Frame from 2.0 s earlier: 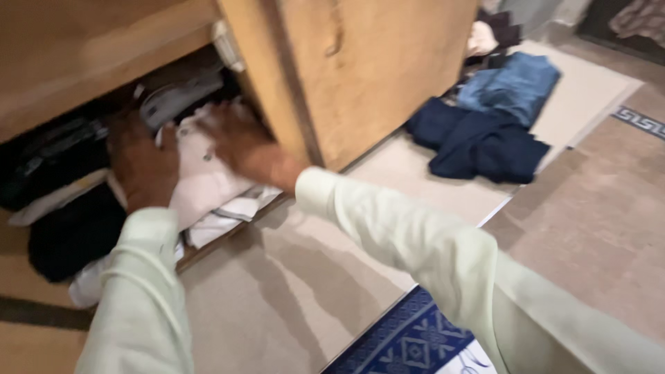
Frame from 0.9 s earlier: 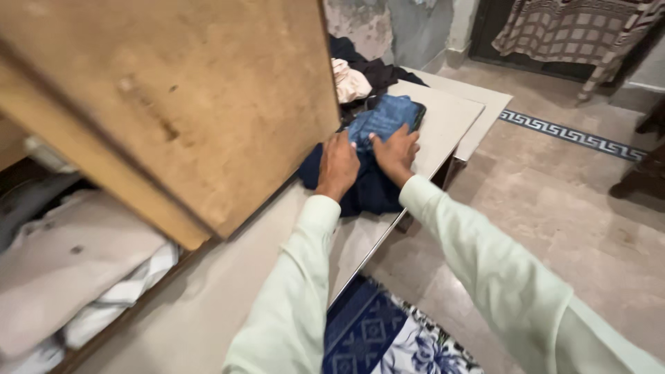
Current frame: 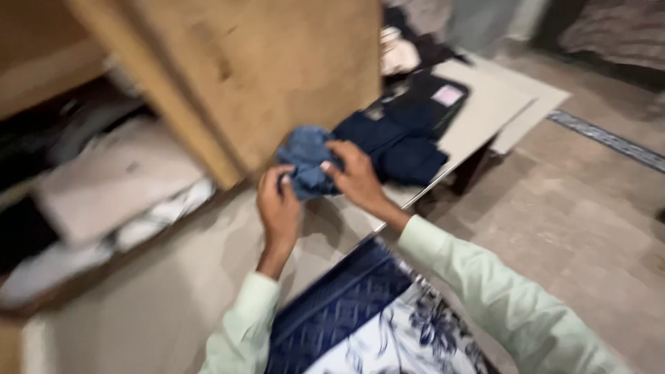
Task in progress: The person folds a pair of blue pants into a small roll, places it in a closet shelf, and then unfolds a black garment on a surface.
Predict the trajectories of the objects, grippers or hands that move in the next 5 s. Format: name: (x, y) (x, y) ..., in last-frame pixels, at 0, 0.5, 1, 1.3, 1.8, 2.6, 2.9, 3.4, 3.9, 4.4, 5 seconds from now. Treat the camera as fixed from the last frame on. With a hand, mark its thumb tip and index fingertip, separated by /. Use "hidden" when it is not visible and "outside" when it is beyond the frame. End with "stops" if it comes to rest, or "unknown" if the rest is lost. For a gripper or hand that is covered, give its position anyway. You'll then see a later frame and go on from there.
blue heathered T-shirt: (309, 160) (205, 263) (157, 320) (167, 315) (158, 326) (164, 316) (160, 320) (171, 311) (159, 315) (163, 313) (187, 302)
left hand: (286, 176)/(291, 168) (187, 288)/(186, 277) (155, 334)/(144, 337) (112, 364)/(102, 369) (178, 322)/(149, 308) (153, 337)/(129, 314) (180, 318)/(152, 301) (178, 317)/(155, 301) (144, 333)/(129, 315) (165, 324)/(137, 310) (126, 350)/(122, 337)
right hand: (327, 161)/(333, 142) (232, 261)/(216, 237) (184, 335)/(173, 304) (228, 263)/(233, 257) (188, 334)/(169, 297) (242, 249)/(234, 235) (192, 308)/(185, 271) (228, 244)/(228, 235) (239, 237)/(232, 226) (221, 273)/(218, 258) (305, 197)/(302, 191)

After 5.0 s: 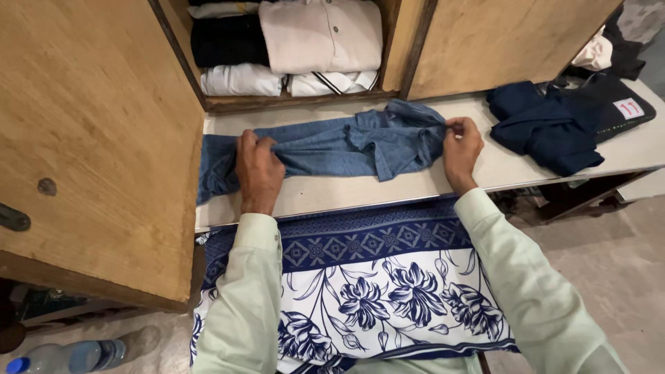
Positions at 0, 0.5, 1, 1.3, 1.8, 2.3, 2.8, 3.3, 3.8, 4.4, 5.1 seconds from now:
blue heathered T-shirt: (327, 149) (324, 151) (332, 156) (344, 176) (346, 197) (347, 196) (356, 196) (356, 190) (357, 173) (361, 185) (361, 190)
left hand: (271, 154)/(274, 143) (286, 159)/(282, 151) (275, 186)/(278, 177) (262, 232)/(265, 214) (286, 238)/(278, 222) (267, 196)/(228, 174) (270, 191)/(246, 169) (252, 166)/(253, 165) (245, 117)/(239, 109) (248, 148)/(248, 144) (230, 174)/(236, 162)
right hand: (448, 130)/(448, 124) (378, 173)/(382, 150) (460, 144)/(451, 139) (476, 185)/(468, 182) (454, 210)/(436, 195) (423, 171)/(420, 142) (436, 168)/(435, 135) (440, 119)/(442, 116) (442, 78)/(447, 77) (427, 125)/(409, 111) (459, 144)/(451, 132)

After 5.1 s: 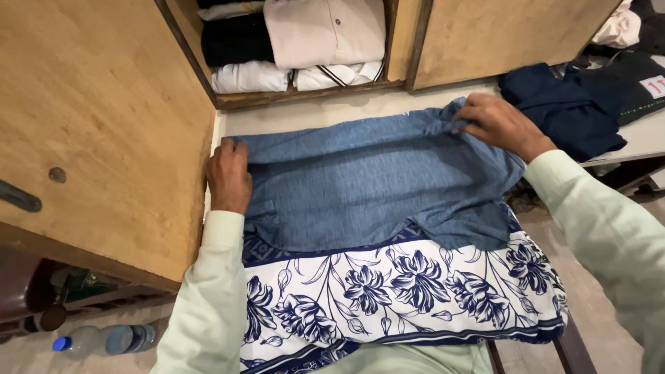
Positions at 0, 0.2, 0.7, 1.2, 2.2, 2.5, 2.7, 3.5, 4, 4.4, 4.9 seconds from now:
blue heathered T-shirt: (364, 177) (364, 178) (360, 180) (365, 179) (359, 174) (361, 173) (357, 174) (362, 173) (361, 175) (360, 164) (361, 153)
left hand: (238, 165)/(243, 153) (240, 175)/(244, 168) (240, 181)/(241, 172) (243, 177)/(243, 168) (276, 148)/(255, 128) (274, 144)/(252, 126) (273, 143)/(251, 123) (274, 174)/(267, 169) (259, 201)/(252, 193) (230, 156)/(219, 153) (244, 148)/(229, 145)
right hand: (463, 128)/(454, 115) (466, 143)/(462, 127) (450, 139)/(458, 132) (443, 160)/(432, 127) (426, 136)/(421, 111) (424, 130)/(419, 106) (416, 144)/(409, 119) (447, 169)/(440, 153) (450, 237)/(447, 218) (476, 161)/(472, 154) (443, 141)/(444, 127)

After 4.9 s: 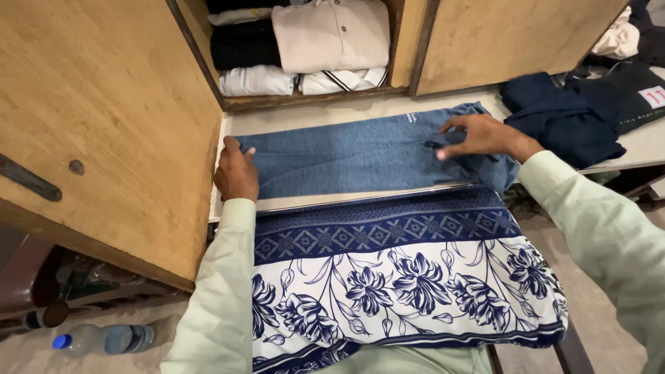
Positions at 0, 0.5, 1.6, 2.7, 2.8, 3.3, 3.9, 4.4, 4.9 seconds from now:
blue heathered T-shirt: (364, 156) (360, 156) (363, 153) (360, 149) (365, 148) (363, 145) (365, 165) (363, 163) (326, 197)
left hand: (248, 149)/(234, 145) (265, 159)/(253, 138) (279, 161)/(256, 140) (282, 160)/(263, 143) (281, 158)/(264, 143) (269, 152)/(268, 144) (282, 211)/(285, 201) (319, 174)/(298, 149) (335, 156)/(322, 142)
right hand: (445, 146)/(445, 132) (426, 131)/(428, 122) (484, 115)/(483, 109) (428, 136)/(428, 114) (433, 133)/(433, 112) (416, 133)/(417, 126) (438, 177)/(437, 172) (413, 146)/(428, 120) (341, 181)/(330, 164)

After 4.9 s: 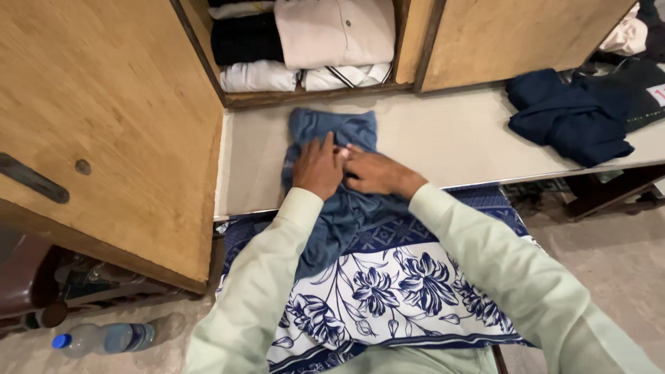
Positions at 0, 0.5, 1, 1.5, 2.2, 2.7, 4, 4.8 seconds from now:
blue heathered T-shirt: (332, 197) (347, 166) (351, 161) (344, 159) (342, 149) (345, 147) (340, 149) (340, 139)
left hand: (343, 155)/(329, 141) (292, 161)/(275, 139) (319, 169)/(313, 150) (269, 164)/(256, 144) (282, 159)/(278, 136) (335, 168)/(306, 144) (271, 170)/(276, 140) (297, 162)/(285, 145)
right hand: (348, 181)/(337, 164) (410, 138)/(399, 119) (384, 164)/(391, 142) (400, 147)/(393, 125) (403, 165)/(388, 140) (378, 170)/(375, 141) (391, 151)/(385, 127) (397, 147)/(399, 127)

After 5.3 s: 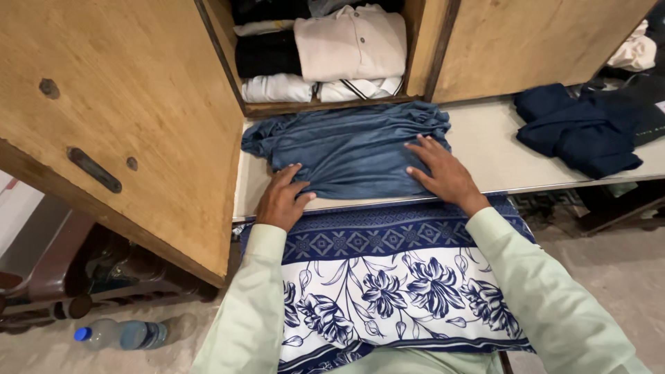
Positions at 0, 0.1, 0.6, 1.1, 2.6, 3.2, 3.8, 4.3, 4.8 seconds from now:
blue heathered T-shirt: (351, 152) (351, 153) (355, 169) (354, 172) (354, 173) (350, 171) (350, 174) (349, 176) (350, 170)
left hand: (314, 197)/(307, 182) (311, 197)/(305, 188) (318, 165)/(306, 158) (319, 180)/(294, 156) (321, 198)/(292, 175) (321, 183)/(298, 158) (330, 152)/(326, 134) (308, 162)/(280, 144) (300, 159)/(274, 143)
right hand: (411, 169)/(411, 148) (411, 177)/(407, 152) (402, 164)/(404, 149) (397, 175)/(396, 150) (405, 196)/(411, 168) (391, 173)/(395, 143) (378, 172)/(386, 147) (409, 154)/(410, 130) (399, 170)/(416, 139)

